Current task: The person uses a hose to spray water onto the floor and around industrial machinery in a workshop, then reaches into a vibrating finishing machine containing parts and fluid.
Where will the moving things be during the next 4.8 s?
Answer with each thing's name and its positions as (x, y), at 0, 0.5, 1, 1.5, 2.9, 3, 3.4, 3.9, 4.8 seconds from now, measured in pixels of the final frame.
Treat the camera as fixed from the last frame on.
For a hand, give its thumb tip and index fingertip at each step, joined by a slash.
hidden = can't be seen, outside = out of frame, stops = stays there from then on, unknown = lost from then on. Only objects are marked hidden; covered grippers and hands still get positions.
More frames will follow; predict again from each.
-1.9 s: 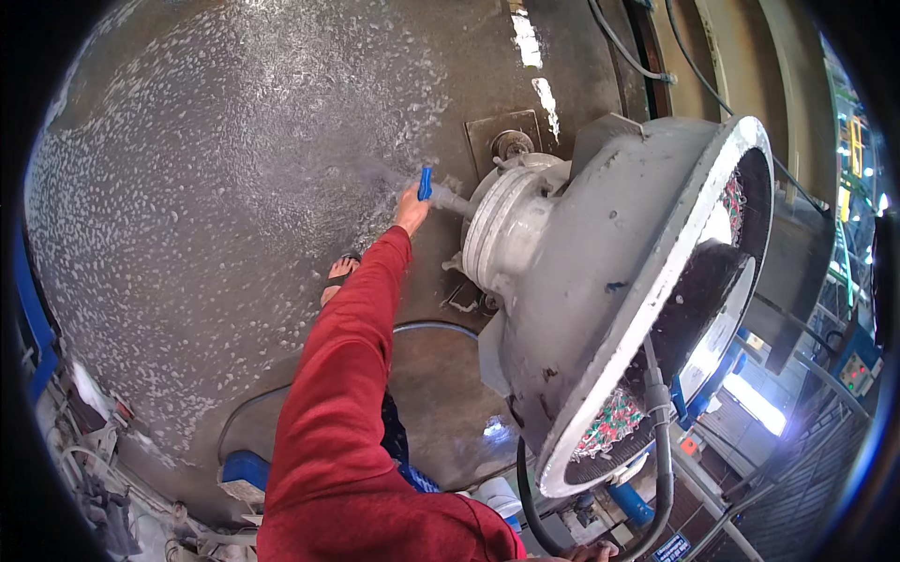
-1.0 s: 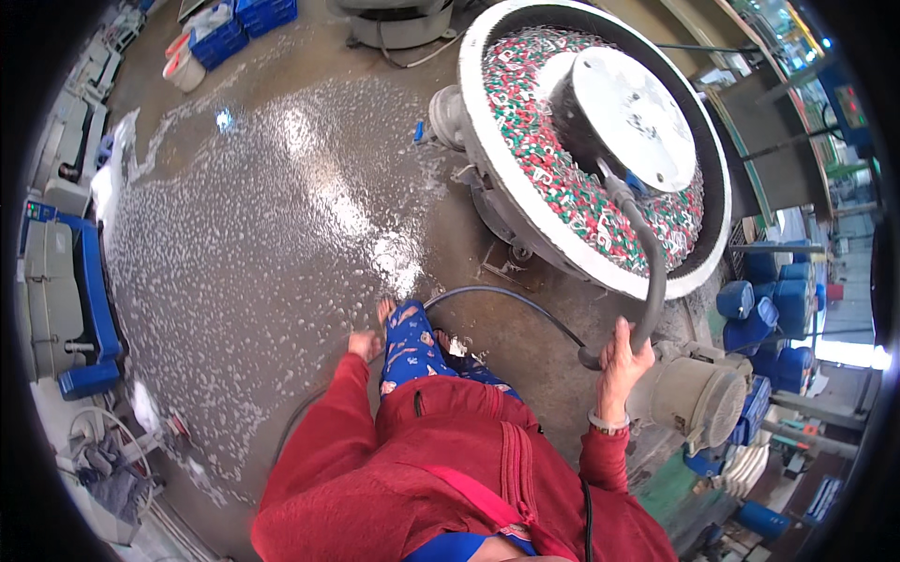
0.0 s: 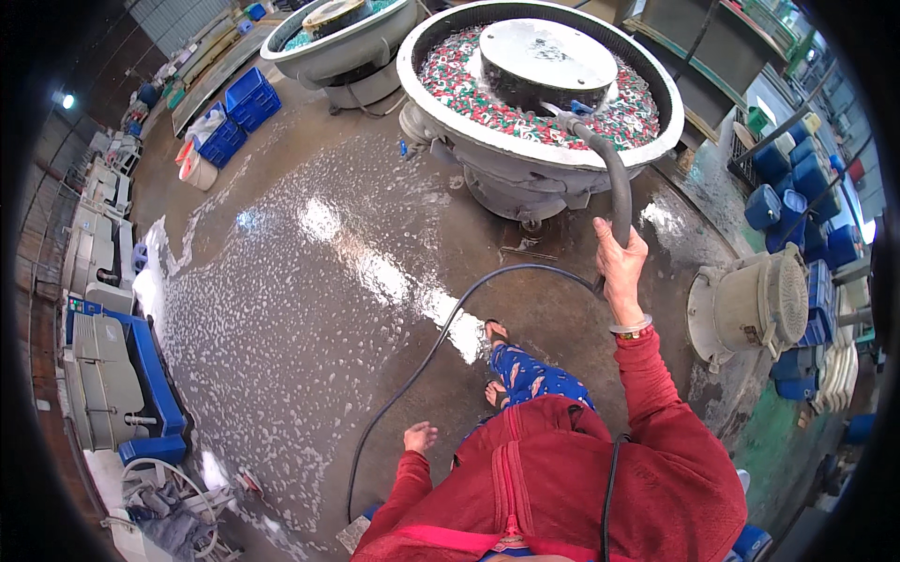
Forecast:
dark gray water hose with blue valve nozzle: (619, 176) (623, 200) (703, 192) (693, 173) (702, 166) (700, 163) (709, 161) (692, 174) (677, 209)
left hand: (426, 427)/(427, 422) (419, 442)/(416, 435) (468, 381)/(468, 375) (516, 414)/(513, 409) (509, 398)/(508, 396) (511, 394)/(508, 388) (509, 412)/(508, 406) (507, 393)/(506, 387) (651, 157)/(623, 148)
right hand: (599, 220)/(601, 232) (608, 242)/(611, 250) (695, 229)/(695, 240) (692, 209)/(695, 217) (707, 215)/(710, 220) (705, 212)/(709, 216) (709, 199)/(714, 208) (695, 214)/(695, 217) (683, 252)/(687, 251)

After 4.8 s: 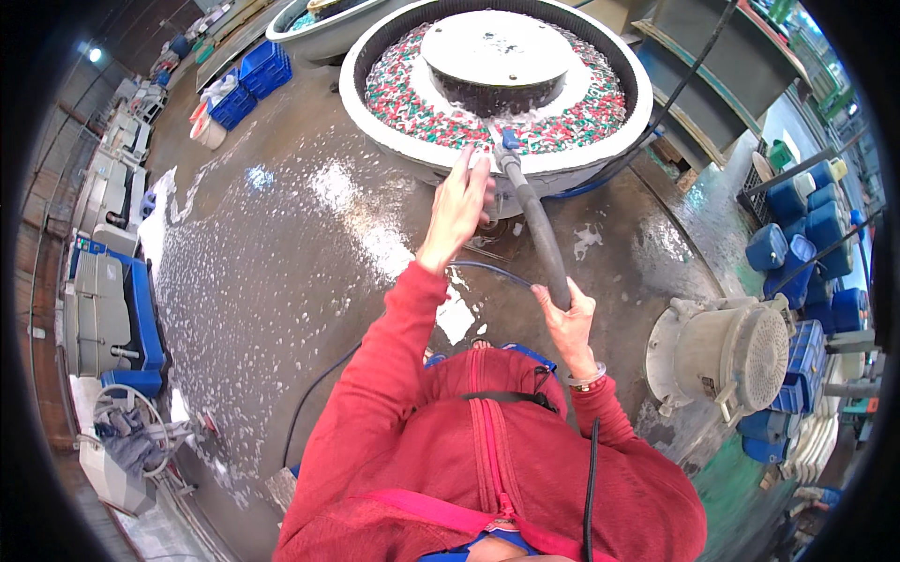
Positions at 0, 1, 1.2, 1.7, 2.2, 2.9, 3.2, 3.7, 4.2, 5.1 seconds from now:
dark gray water hose with blue valve nozzle: (539, 229) (473, 273) (481, 279) (505, 275) (532, 271) (544, 279) (541, 278) (529, 294) (450, 298) (266, 308)
left hand: (483, 160)/(472, 149) (478, 200)/(468, 186) (485, 203)/(468, 184) (493, 195)/(466, 178) (509, 195)/(487, 176) (521, 203)/(492, 188) (475, 157)/(480, 193) (523, 178)/(497, 168) (448, 178)/(426, 173) (251, 264)/(250, 259)
right hand: (534, 286)/(547, 285) (470, 349)/(488, 344) (472, 350)/(487, 343) (499, 344)/(511, 338) (522, 340)/(535, 336) (537, 346)/(546, 344) (535, 343)/(548, 348) (528, 358)/(544, 362) (482, 368)/(491, 364) (258, 336)/(273, 324)

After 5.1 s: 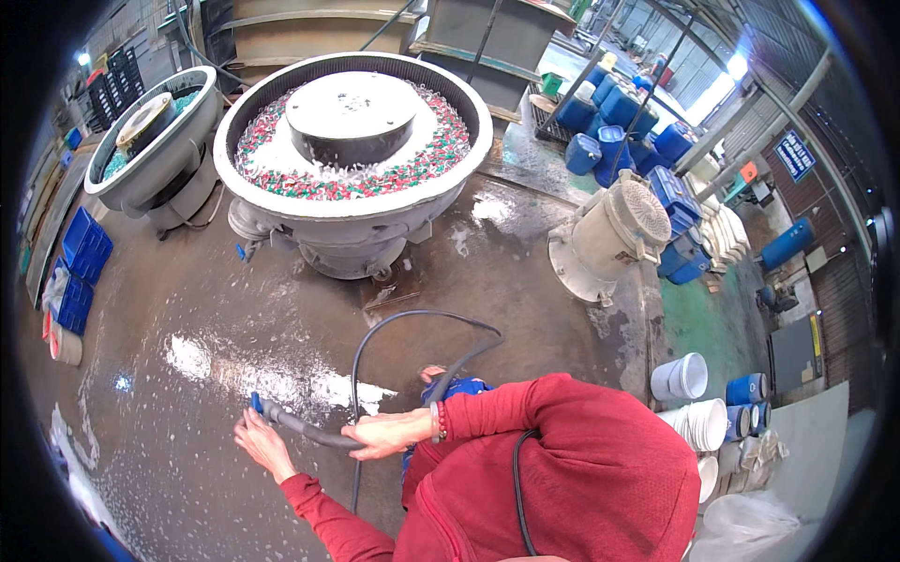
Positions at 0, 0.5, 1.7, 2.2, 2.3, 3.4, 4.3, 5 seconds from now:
dark gray water hose with blue valve nozzle: (321, 437) (354, 396) (175, 389) (107, 489) hidden hidden hidden hidden
left hand: (255, 413)/(244, 411) (285, 389)/(277, 397) (281, 499)/(285, 497) (337, 520)/(341, 517) (386, 520)/(386, 516) (271, 544)/(272, 539) outside outside
right hand: (358, 457)/(356, 437) (372, 404)/(369, 389) (179, 380)/(182, 366) (96, 471)/(87, 451) unknown

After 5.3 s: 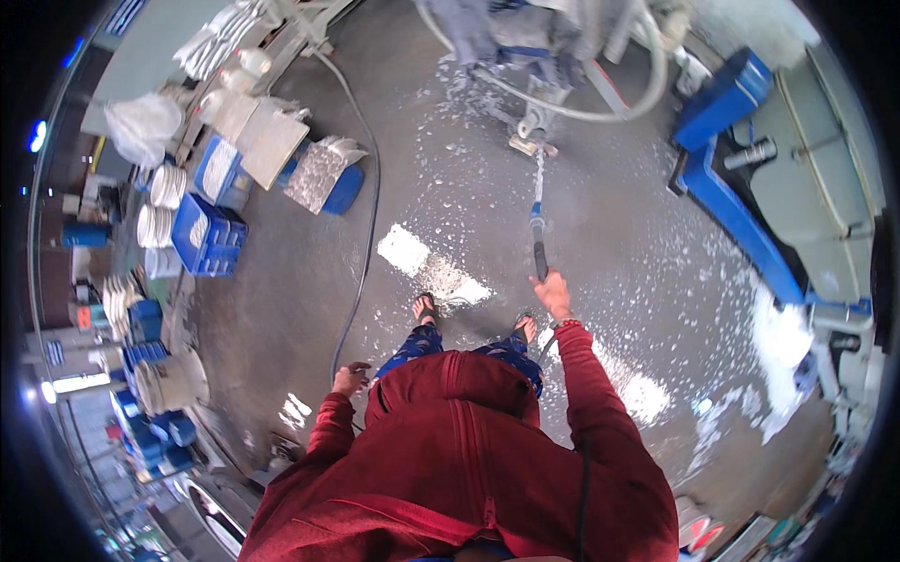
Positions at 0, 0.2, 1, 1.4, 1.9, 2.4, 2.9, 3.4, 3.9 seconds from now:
dark gray water hose with blue valve nozzle: (540, 257) (484, 244) (399, 133) (391, 96) (392, 73) (408, 71) (408, 132) (437, 357) (512, 485)
left hand: (362, 370)/(368, 365) (341, 375)/(347, 371) (314, 322)/(318, 321) (294, 252)/(300, 249) (297, 203)/(306, 201) (303, 155)/(310, 155) (327, 117)/(333, 120) (362, 151)/(366, 155) (465, 161)/(467, 169)
right hand: (532, 278)/(543, 275) (478, 263)/(491, 264) (389, 150)/(400, 150) (378, 110)/(389, 111) (378, 85)/(387, 87) (393, 85)/(405, 83) (388, 145)/(400, 150) (428, 337)/(430, 351) (488, 474)/(494, 485)

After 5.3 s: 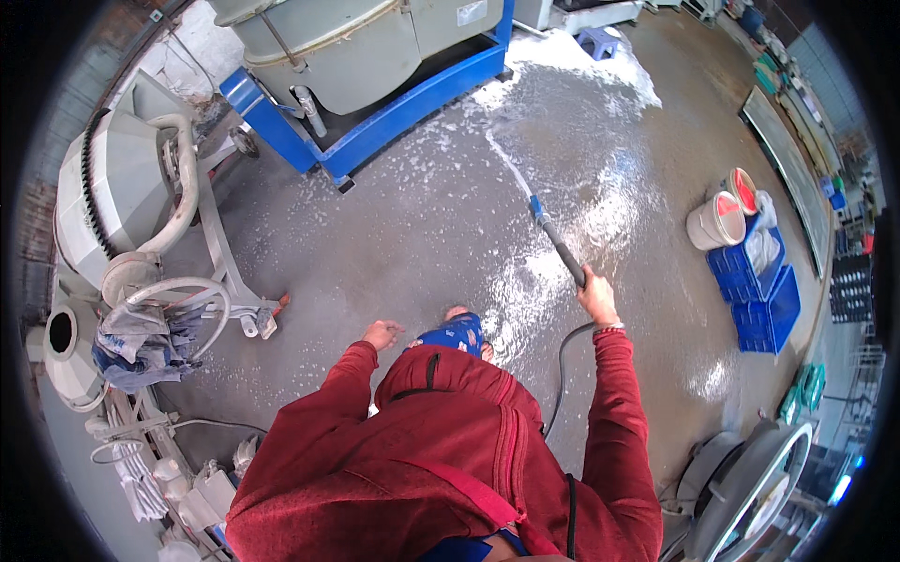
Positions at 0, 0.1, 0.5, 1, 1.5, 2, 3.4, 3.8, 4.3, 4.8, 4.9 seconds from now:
dark gray water hose with blue valve nozzle: (568, 259) (565, 253) (591, 249) (587, 199) (653, 162) (667, 145) (693, 105) (702, 103) (710, 125) (725, 129) (725, 127)
left hand: (395, 330)/(400, 330) (401, 314)/(407, 315) (416, 290)/(417, 291) (437, 271)/(442, 267) (588, 153)/(583, 151) (658, 108)/(644, 103) (670, 73)/(658, 76) (679, 68)/(661, 69) (690, 100)/(686, 105) (711, 96)/(702, 98) (711, 94)/(703, 96)
right hand: (582, 286)/(584, 273) (578, 277)/(578, 263) (603, 268)/(604, 256) (599, 217)/(599, 206) (661, 180)/(662, 171) (674, 166)/(676, 159) (706, 116)/(701, 114) (713, 116)/(708, 114) (721, 131)/(719, 133) (731, 140)/(728, 141) (729, 138)/(727, 139)

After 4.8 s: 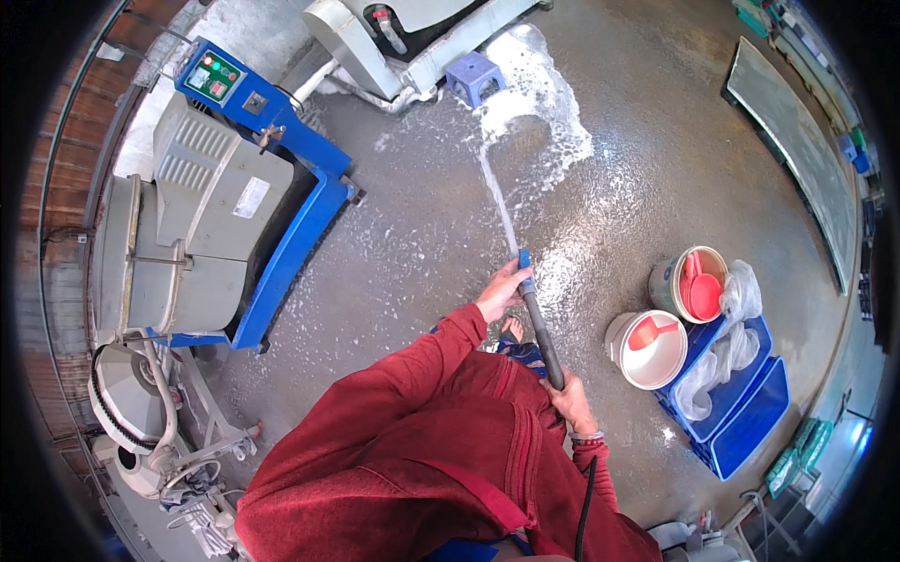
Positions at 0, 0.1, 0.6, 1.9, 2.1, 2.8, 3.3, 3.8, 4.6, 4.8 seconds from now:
dark gray water hose with blue valve nozzle: (547, 348) (547, 345) (556, 330) (557, 324) (563, 332) (575, 356) (543, 348) (553, 353) (545, 344) (539, 344)
left hand: (531, 267)/(527, 258) (531, 262)/(528, 252) (557, 247)/(559, 241) (550, 236)/(539, 218) (570, 239)/(561, 216) (605, 272)/(604, 255) (518, 268)/(519, 260) (536, 269)/(532, 254) (522, 264)/(518, 253) (505, 269)/(499, 260)
right hand: (544, 382)/(551, 369) (542, 378)/(548, 365) (541, 361)/(551, 359) (548, 359)/(557, 350) (550, 360)/(560, 348) (555, 381)/(564, 379) (541, 382)/(548, 369) (546, 384)/(556, 383) (544, 379)/(549, 368) (543, 379)/(547, 368)

